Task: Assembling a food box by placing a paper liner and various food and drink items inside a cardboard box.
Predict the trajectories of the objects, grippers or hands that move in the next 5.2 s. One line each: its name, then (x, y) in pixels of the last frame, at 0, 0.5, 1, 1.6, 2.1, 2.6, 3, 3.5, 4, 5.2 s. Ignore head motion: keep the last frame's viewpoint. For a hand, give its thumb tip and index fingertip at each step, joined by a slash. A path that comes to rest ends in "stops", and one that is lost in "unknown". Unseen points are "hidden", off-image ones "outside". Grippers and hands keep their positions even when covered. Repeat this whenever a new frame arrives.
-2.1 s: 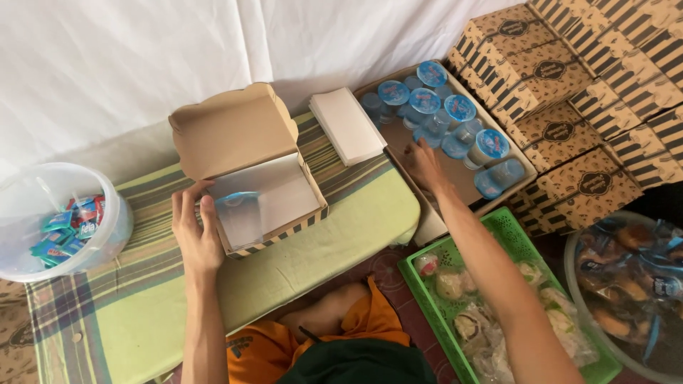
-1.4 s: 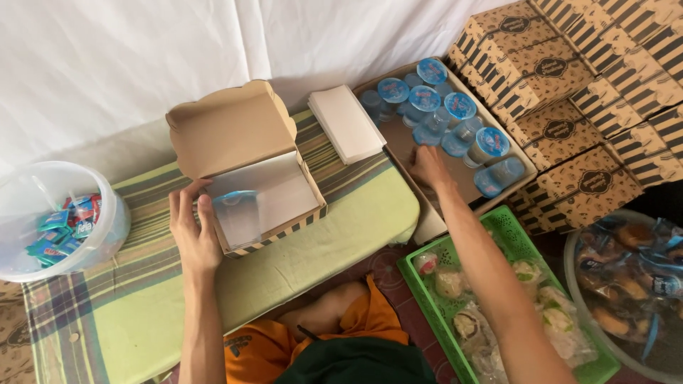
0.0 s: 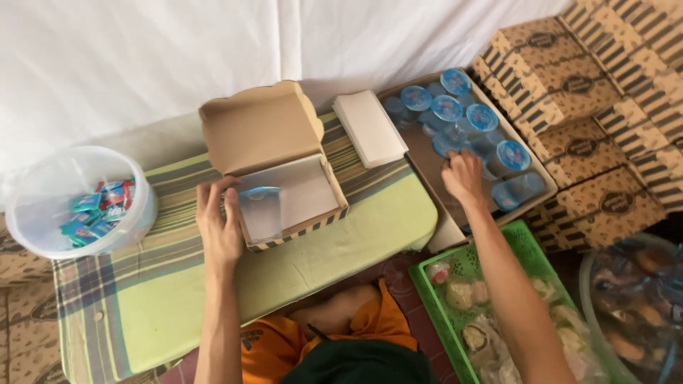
thin clear wrapped straw: hidden hidden (220, 190) (227, 185) (231, 186) (238, 183) (244, 181) (252, 179) (252, 179) hidden
left hand: (228, 190)/(241, 180) (224, 192)/(234, 176) (224, 192)/(233, 176) (222, 191)/(232, 177) (221, 191)/(233, 183) (221, 191)/(234, 181) (223, 191)/(233, 177) (223, 191)/(230, 173) (213, 196)/(205, 179) (218, 216)/(211, 194)
right hand: (447, 163)/(445, 161) (353, 165)/(310, 146) (260, 173)/(264, 180) (263, 175)/(267, 176) (265, 174)/(264, 176) (326, 154)/(328, 156) (340, 173)/(338, 173) (332, 175)/(330, 179) (327, 181)/(329, 185) (462, 174)/(483, 153)

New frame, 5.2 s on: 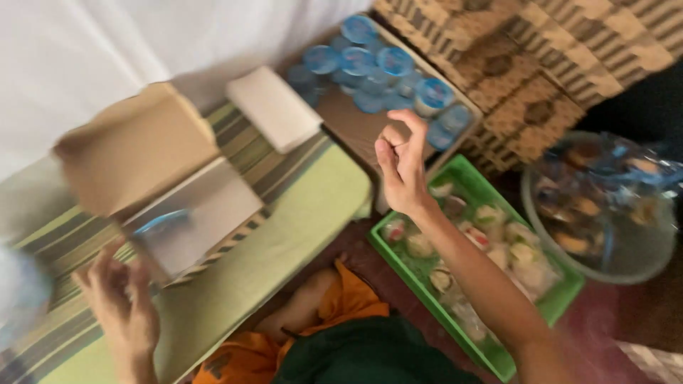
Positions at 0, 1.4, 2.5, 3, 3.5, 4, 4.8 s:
pale steamed cake in clear wrapper: (419, 244) (409, 224) (173, 221) (184, 239) (188, 214) (183, 232) (184, 237)
left hand: (137, 263)/(122, 242) (131, 278)/(96, 266) (181, 224)/(140, 194) (145, 219)/(120, 197) (228, 227)/(157, 194) (213, 232)/(167, 215) (163, 219)/(165, 221)
right hand: (379, 143)/(392, 115) (423, 230)/(407, 202) (231, 209)/(228, 165) (238, 184)/(259, 193) (245, 161)/(264, 174) (217, 190)/(216, 186) (220, 183)/(222, 187)

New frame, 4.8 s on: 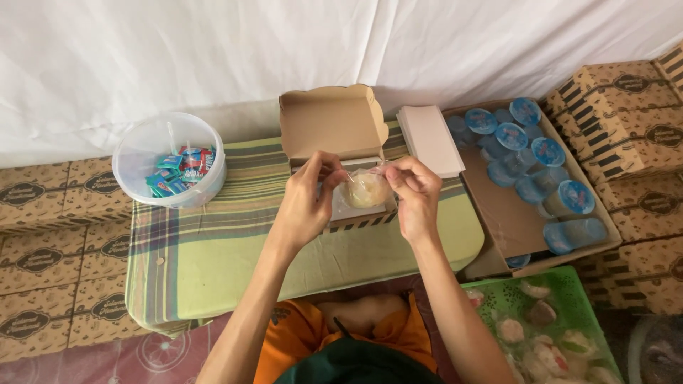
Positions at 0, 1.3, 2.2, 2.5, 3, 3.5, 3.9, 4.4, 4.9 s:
pale steamed cake in clear wrapper: (367, 190) (370, 179) (355, 194) (367, 188) (359, 193) (355, 196) (358, 204) stops
left hand: (342, 170)/(342, 172) (368, 186)/(347, 163) (358, 185)/(358, 187) (350, 186)/(339, 166) (337, 175)/(336, 177) (325, 175)/(329, 176) (331, 191)/(330, 193) (331, 197)/(327, 197) (330, 209)/(333, 206)
right hand: (384, 165)/(381, 170) (358, 204)/(380, 144) (345, 212)/(349, 157) (373, 179)/(390, 161) (394, 175)/(394, 184) (386, 180)/(393, 188) (379, 186)/(384, 195) (372, 186)/(376, 196) (380, 197)/(377, 201)

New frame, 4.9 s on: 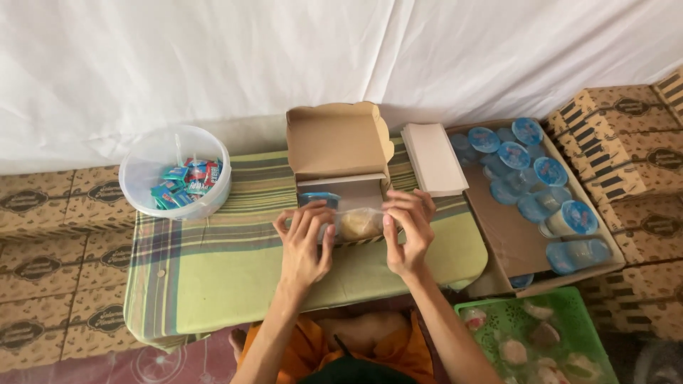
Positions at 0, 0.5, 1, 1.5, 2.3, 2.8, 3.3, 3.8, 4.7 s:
round brown pastry in printed wrapper: hidden hidden hidden hidden hidden hidden outside (568, 227) (436, 227)
left hand: (334, 225)/(337, 221) (337, 227)/(342, 217) (340, 233)/(350, 224) (335, 233)/(348, 223) (321, 222)/(331, 226) (318, 217)/(322, 224) (320, 222)/(326, 226) (328, 232)/(336, 230) (327, 226)/(338, 227)
right hand: (384, 214)/(380, 218) (392, 208)/(386, 208) (402, 203)/(399, 207) (420, 196)/(424, 196) (633, 288)/(648, 285) outside (681, 364)/outside (598, 241)/(584, 227) (439, 248)/(436, 225)

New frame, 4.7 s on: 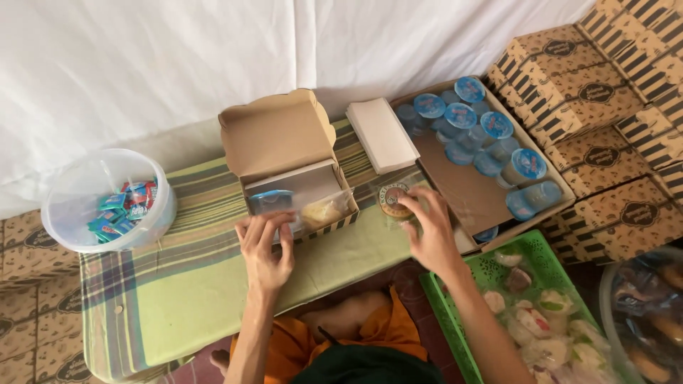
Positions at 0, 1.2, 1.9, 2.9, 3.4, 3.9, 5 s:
round brown pastry in printed wrapper: (397, 201) (397, 202) (404, 194) (310, 180) (310, 183) stops
left hand: (285, 222)/(297, 221) (282, 221)/(297, 208) (283, 220)/(298, 208) (279, 222)/(295, 212) (279, 223)/(293, 204) stops
right hand: (404, 219)/(396, 199) (405, 201)/(390, 173) (399, 201)/(390, 172) (306, 181)/(293, 162) (307, 180)/(297, 173) stops

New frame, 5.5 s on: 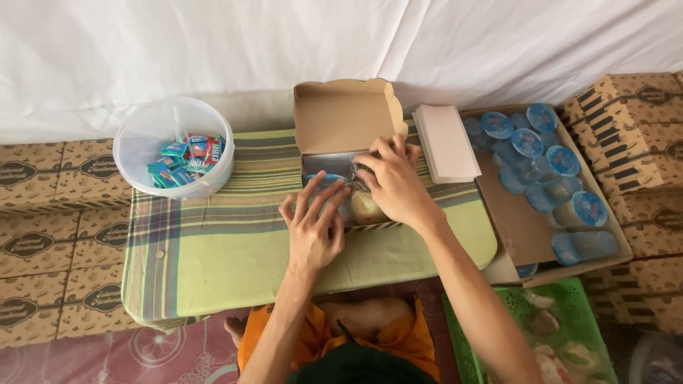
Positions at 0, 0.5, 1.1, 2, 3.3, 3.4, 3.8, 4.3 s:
small blue and red candy packet: hidden hidden hidden hidden (192, 133) (198, 128) (239, 145) (330, 170)
left hand: (332, 208)/(349, 190) (329, 207)/(346, 189) (326, 203)/(338, 186) (307, 182)/(302, 156) (198, 130)/(182, 126) (195, 122)/(183, 121) (250, 147)/(250, 142) (339, 185)/(336, 168)
right hand: (359, 172)/(355, 164) (369, 190)/(366, 171) (369, 185)/(366, 180) (402, 145)/(395, 137) (389, 159)/(389, 164) (390, 157)/(392, 164) (387, 156)/(384, 155) (388, 156)/(382, 154)

